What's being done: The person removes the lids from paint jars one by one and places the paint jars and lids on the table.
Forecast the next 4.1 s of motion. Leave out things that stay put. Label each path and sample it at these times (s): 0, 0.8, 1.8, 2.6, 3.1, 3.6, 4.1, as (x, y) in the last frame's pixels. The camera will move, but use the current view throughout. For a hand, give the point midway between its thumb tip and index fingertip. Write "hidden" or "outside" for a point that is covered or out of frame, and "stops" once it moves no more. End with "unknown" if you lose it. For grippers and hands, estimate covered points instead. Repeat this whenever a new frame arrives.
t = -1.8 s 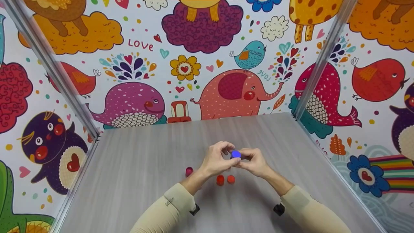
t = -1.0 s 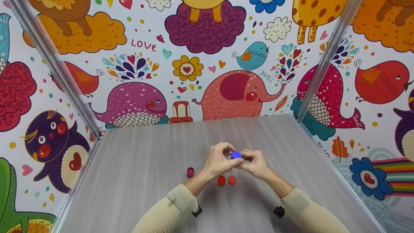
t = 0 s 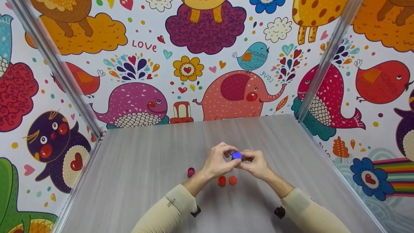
blue jar lid: (237, 155) (234, 152) (232, 160) (239, 171) (240, 175) (244, 179) (249, 183)
blue paint jar: (237, 158) (238, 158) (244, 155) (246, 155) (246, 156) stops
left hand: (239, 159) (236, 155) (234, 164) (241, 176) (243, 179) (246, 184) (249, 186)
right hand: (234, 164) (234, 163) (241, 160) (243, 159) (243, 160) (243, 161) (245, 163)

